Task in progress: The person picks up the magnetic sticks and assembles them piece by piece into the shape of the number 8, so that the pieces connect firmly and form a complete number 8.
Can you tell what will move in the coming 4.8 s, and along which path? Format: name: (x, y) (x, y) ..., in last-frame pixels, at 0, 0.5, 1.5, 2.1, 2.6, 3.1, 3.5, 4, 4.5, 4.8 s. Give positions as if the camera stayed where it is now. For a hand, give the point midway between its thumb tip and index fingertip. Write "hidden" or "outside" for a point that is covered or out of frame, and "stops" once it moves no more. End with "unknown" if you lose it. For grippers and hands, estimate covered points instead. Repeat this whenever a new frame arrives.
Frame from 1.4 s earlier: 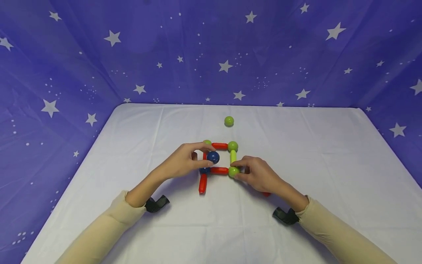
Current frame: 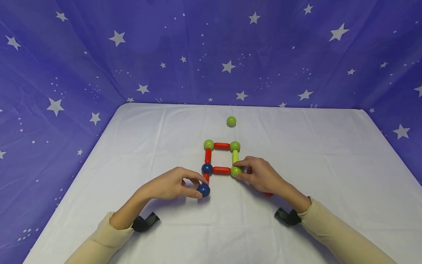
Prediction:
blue magnetic ball: (204, 190) (203, 197) stops
left hand: (203, 193) (202, 200) stops
right hand: (234, 174) (234, 173) (234, 174) (234, 173) (234, 174) (241, 172) (252, 177) (263, 187) (265, 191) (265, 192)

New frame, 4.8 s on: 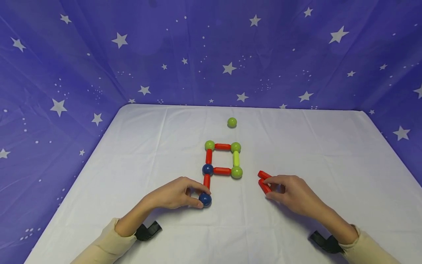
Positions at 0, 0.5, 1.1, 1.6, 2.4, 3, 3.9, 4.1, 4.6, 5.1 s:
red magnetic stick: (265, 188) (265, 188) (265, 188) (264, 187) (254, 195) (235, 199) (223, 199) stops
right hand: (266, 192) (266, 192) (267, 192) (265, 191) (254, 198) (235, 201) (222, 201) (220, 202) (220, 202) (223, 199)

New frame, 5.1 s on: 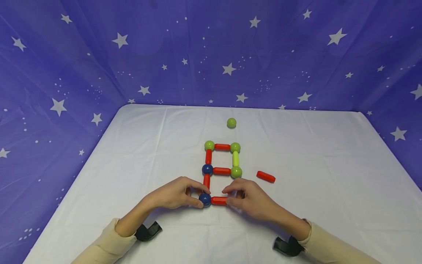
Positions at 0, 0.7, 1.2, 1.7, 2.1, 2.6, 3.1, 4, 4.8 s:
green magnetic ball: (231, 123) (231, 123) (231, 123) (231, 123) (231, 123) (231, 124) (232, 121) (234, 143) (241, 195)
right hand: (223, 199) (242, 148) (234, 127) (231, 120) (230, 121) (230, 122) (231, 119) (234, 143) (241, 197)

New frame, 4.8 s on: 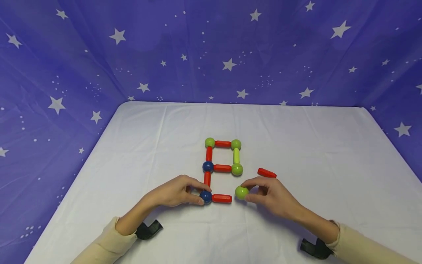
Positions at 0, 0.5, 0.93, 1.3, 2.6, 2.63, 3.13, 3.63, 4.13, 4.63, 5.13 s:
red magnetic stick: (267, 173) (267, 173) (267, 173) (267, 173) (267, 174) (267, 174) (265, 177) (263, 178) (262, 177) (261, 179) (250, 184)
right hand: (242, 195) (238, 201) (238, 201) (238, 202) (266, 174) (266, 174) (262, 175) (260, 176) (258, 175) (258, 177) (248, 181)

